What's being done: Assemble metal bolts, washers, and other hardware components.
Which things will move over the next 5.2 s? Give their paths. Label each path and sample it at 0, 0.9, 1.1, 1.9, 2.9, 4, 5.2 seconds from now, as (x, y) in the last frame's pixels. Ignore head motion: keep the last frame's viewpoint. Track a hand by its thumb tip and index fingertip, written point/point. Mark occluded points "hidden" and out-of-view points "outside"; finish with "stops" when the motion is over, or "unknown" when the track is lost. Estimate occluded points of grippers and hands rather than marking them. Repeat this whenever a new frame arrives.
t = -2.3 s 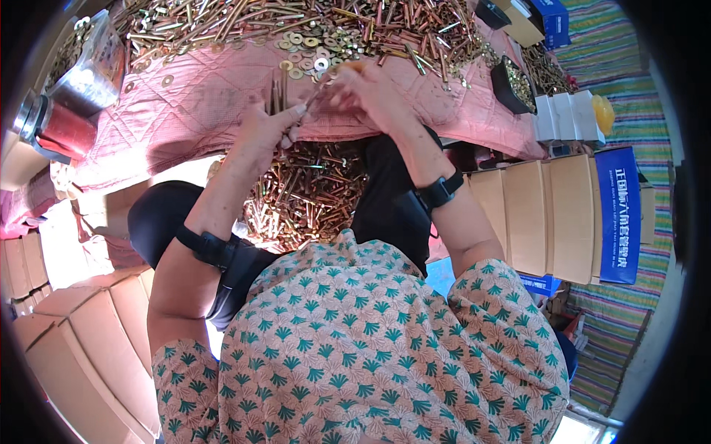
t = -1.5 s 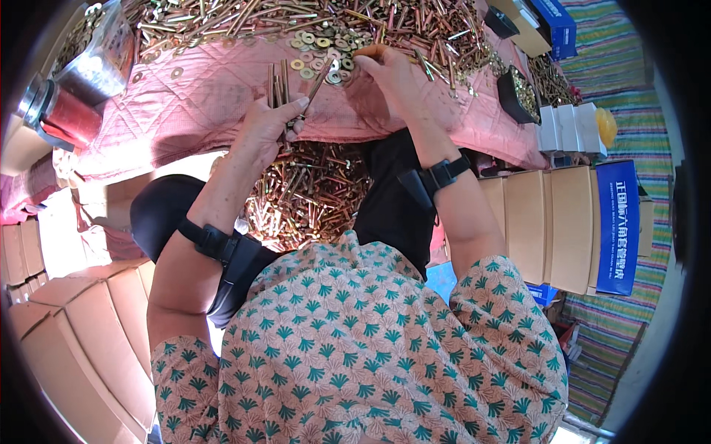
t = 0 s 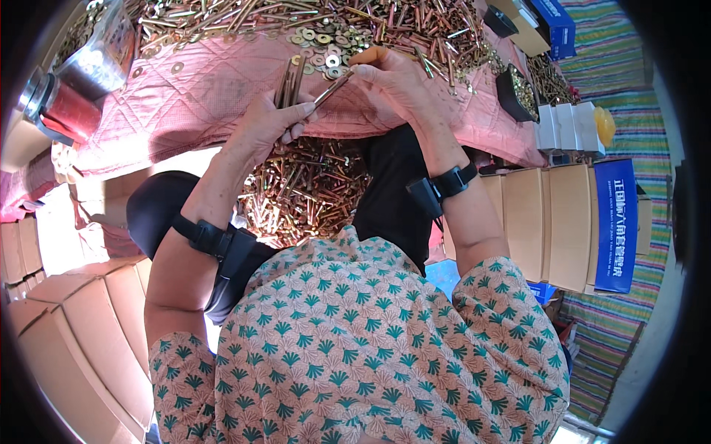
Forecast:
bunch of long bolts: (289, 85) (289, 89) (289, 82) (282, 119) (269, 141) (274, 161) (269, 79)
sleeved anchor bolt: (330, 91) (331, 92) (332, 86) (326, 127) (313, 133) (312, 160) hidden
left hand: (312, 107)/(311, 106) (313, 106)/(312, 106) (315, 101)/(313, 101) (309, 141)/(303, 145) (299, 166)/(296, 157) (306, 178)/(304, 171) (292, 85)/(296, 80)
right hand: (358, 70)/(350, 59) (358, 70)/(352, 62) (360, 68)/(353, 57) (377, 115)/(369, 101) (337, 111)/(332, 99) (340, 135)/(337, 126) (392, 41)/(384, 36)

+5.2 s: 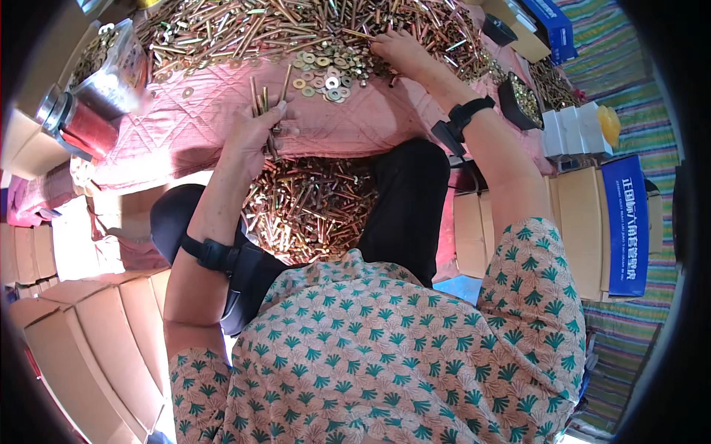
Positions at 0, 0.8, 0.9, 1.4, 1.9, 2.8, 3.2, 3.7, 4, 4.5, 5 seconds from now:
bunch of long bolts: (260, 102) (138, 166) (138, 162) (129, 169) (130, 175) (186, 146) (259, 108) (278, 98) (278, 100) (283, 97) (270, 96)
long bolt: (286, 85) (137, 136) (140, 130) (129, 139) (133, 143) (224, 117) (268, 106) (311, 98) (313, 98) (316, 96) (308, 89)
metal sleeve tube: hidden hidden hidden hidden hidden hidden hidden (346, 66) (346, 68) (342, 75) (369, 54)
left hand: (282, 106)/(286, 100) (157, 148)/(160, 136) (155, 149)/(160, 137) (140, 159)/(145, 148) (140, 160)/(158, 154) (219, 145)/(223, 138) (287, 110)/(285, 109) (300, 107)/(300, 110) (301, 108)/(301, 107) (304, 108)/(301, 105) (297, 103)/(294, 103)
right hand: (381, 53)/(372, 49) (309, 89)/(302, 74) (308, 89)/(302, 72) (316, 101)/(310, 75) (315, 116)/(307, 96) (332, 83)/(329, 64) (344, 83)/(338, 65) (363, 53)/(357, 55) (358, 54)/(355, 57) (349, 60)/(347, 62) (378, 44)/(371, 46)

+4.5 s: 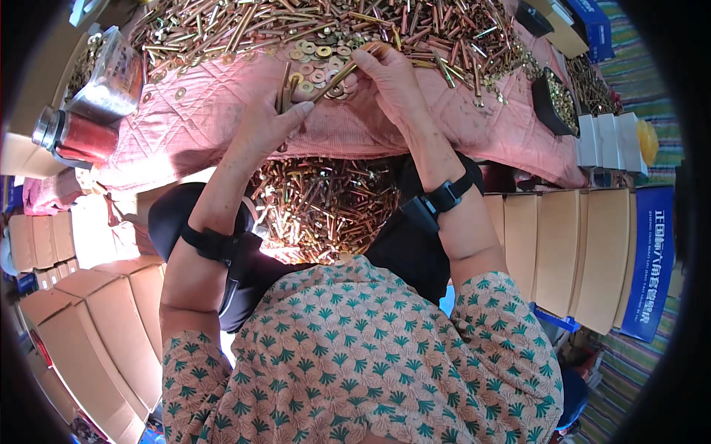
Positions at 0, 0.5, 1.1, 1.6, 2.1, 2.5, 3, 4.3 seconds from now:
bunch of long bolts: (284, 94) (270, 93) (267, 97) (280, 100) (279, 101) (285, 102) (275, 101) (282, 105)
long bolt: (322, 92) (311, 84) (306, 84) (320, 93) (316, 94) (317, 100) (313, 96) (327, 100)
metal sleeve tube: (350, 69) (383, 45) (346, 81) (358, 63) (363, 62) (346, 74) hidden hidden
left hand: (307, 107)/(306, 102) (298, 101)/(297, 101) (294, 102)/(293, 102) (310, 108)/(309, 111) (306, 108)/(303, 105) (308, 112)/(304, 106) (305, 106)/(307, 102) (310, 117)/(311, 116)
right hand: (358, 52)/(356, 55) (392, 34)/(385, 35) (338, 91)/(346, 75) (336, 73)/(338, 67) (373, 46)/(368, 45) (363, 54)/(362, 58) (330, 75)/(328, 74) (350, 76)/(345, 66)

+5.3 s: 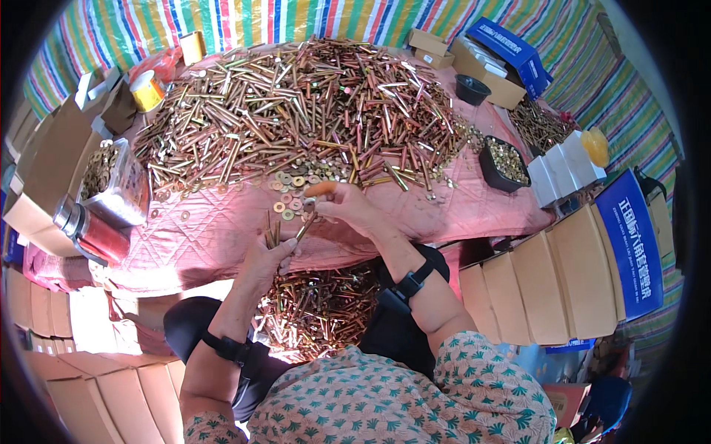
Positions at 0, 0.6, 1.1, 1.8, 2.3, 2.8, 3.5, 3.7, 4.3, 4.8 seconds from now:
bunch of long bolts: (272, 234) (284, 239) (259, 226) (257, 219) (253, 217) (261, 223) (275, 222) (273, 222) (261, 219) (276, 225)
long bolt: hidden hidden hidden (271, 218) (272, 214) (281, 217) (300, 215) (302, 214) (293, 212) (298, 226)
metal sleeve tube: hidden hidden hidden hidden (362, 152) (316, 200) (329, 184) (329, 183) (330, 184) (315, 210)
left hand: (294, 241)/(295, 237) (302, 247)/(305, 245) (270, 222)/(276, 214) (276, 224)/(282, 215) (273, 218)/(281, 209) (281, 224)/(290, 214) (301, 236)/(304, 226) (298, 235)/(301, 224) (289, 230)/(290, 221) (287, 238)/(290, 230)
right hand: (316, 206)/(314, 203) (352, 174)/(353, 173) (370, 173)/(362, 168) (359, 178)/(351, 171) (354, 159)/(353, 151) (317, 206)/(316, 196) (314, 195)/(317, 190) (314, 193)/(318, 187) (322, 192)/(319, 181) (325, 203)/(317, 197)

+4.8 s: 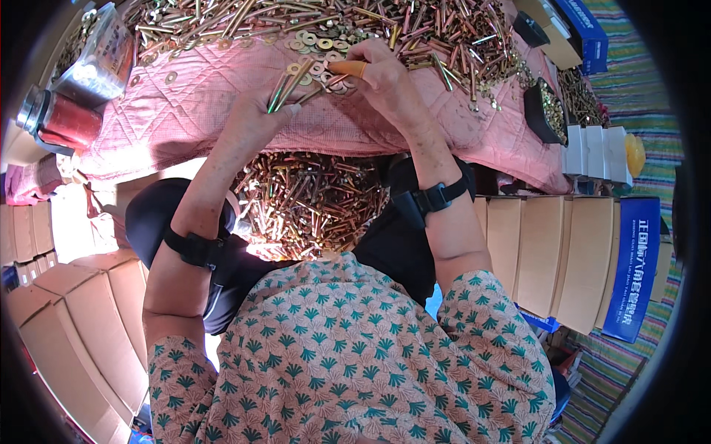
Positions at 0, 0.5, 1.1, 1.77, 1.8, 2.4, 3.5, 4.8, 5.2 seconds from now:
bunch of long bolts: (283, 90) (277, 80) (254, 77) (268, 83) (268, 83) (273, 89) (268, 93) (279, 91) (291, 98)
long bolt: (311, 94) (324, 99) (307, 76) (323, 87) (324, 88) (326, 102) (319, 110) hidden hidden
metal sleeve tube: hidden hidden hidden hidden hidden hidden hidden (366, 68) (383, 62)
small hex nut: hidden hidden hidden (361, 64) (358, 64) (349, 78) (342, 92) hidden hidden
left hand: (295, 107)/(299, 98) (312, 97)/(317, 91) (291, 82)/(300, 81) (304, 100)/(308, 95) (305, 101)/(310, 97) (310, 110)/(314, 110) (301, 120)/(305, 119) (299, 106)/(308, 104) (311, 114)/(320, 112)
right hand: (352, 73)/(345, 63) (338, 84)/(337, 58) (375, 76)/(379, 69) (366, 70)/(364, 58) (364, 70)/(362, 57) (354, 78)/(353, 69) (344, 91)/(345, 85) (354, 78)/(363, 63) (364, 70)/(367, 65)

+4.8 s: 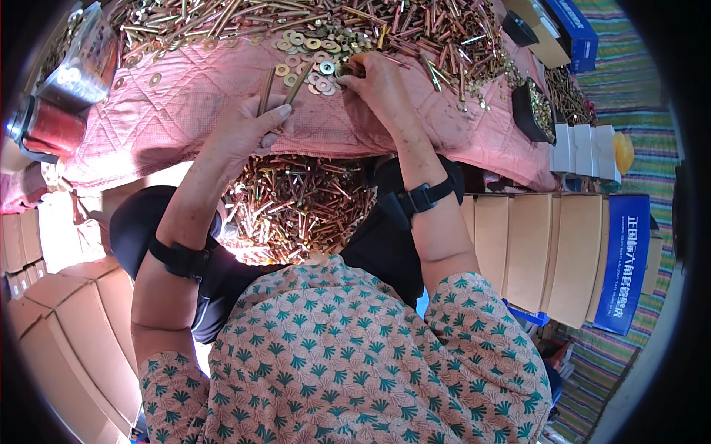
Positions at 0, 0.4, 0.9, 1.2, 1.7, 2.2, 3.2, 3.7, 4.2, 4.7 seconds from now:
bunch of long bolts: (265, 93) (277, 101) (273, 94) (280, 102) (285, 105) (268, 93) (260, 89) (267, 93) stops
long bolt: (298, 84) (309, 92) (304, 85) (303, 96) (302, 100) (308, 92) (302, 89) (313, 91) (314, 102) (309, 105)
metal sleeve tube: (354, 69) (372, 63) (349, 62) (356, 64) (341, 73) hidden hidden hidden hidden hidden
small hex nut: hidden hidden hidden hidden hidden hidden (349, 65) (334, 68) (337, 78) (335, 76)
left hand: (286, 108)/(296, 106) (298, 117)/(308, 114) (299, 111)/(308, 106) (296, 115)/(298, 103) (293, 119)/(290, 111) (295, 104)/(301, 100) (289, 100)/(292, 96) (292, 109)/(297, 106) (292, 117)/(296, 116) (290, 117)/(296, 119)
right hand: (342, 79)/(351, 63) (352, 71)/(355, 66) (327, 71)/(327, 63) (364, 50)/(361, 44) (358, 53)/(354, 57) (306, 92)/(304, 87) (353, 68)/(355, 60) (341, 71)/(332, 62) (342, 79)/(333, 67) (339, 78)/(332, 66)

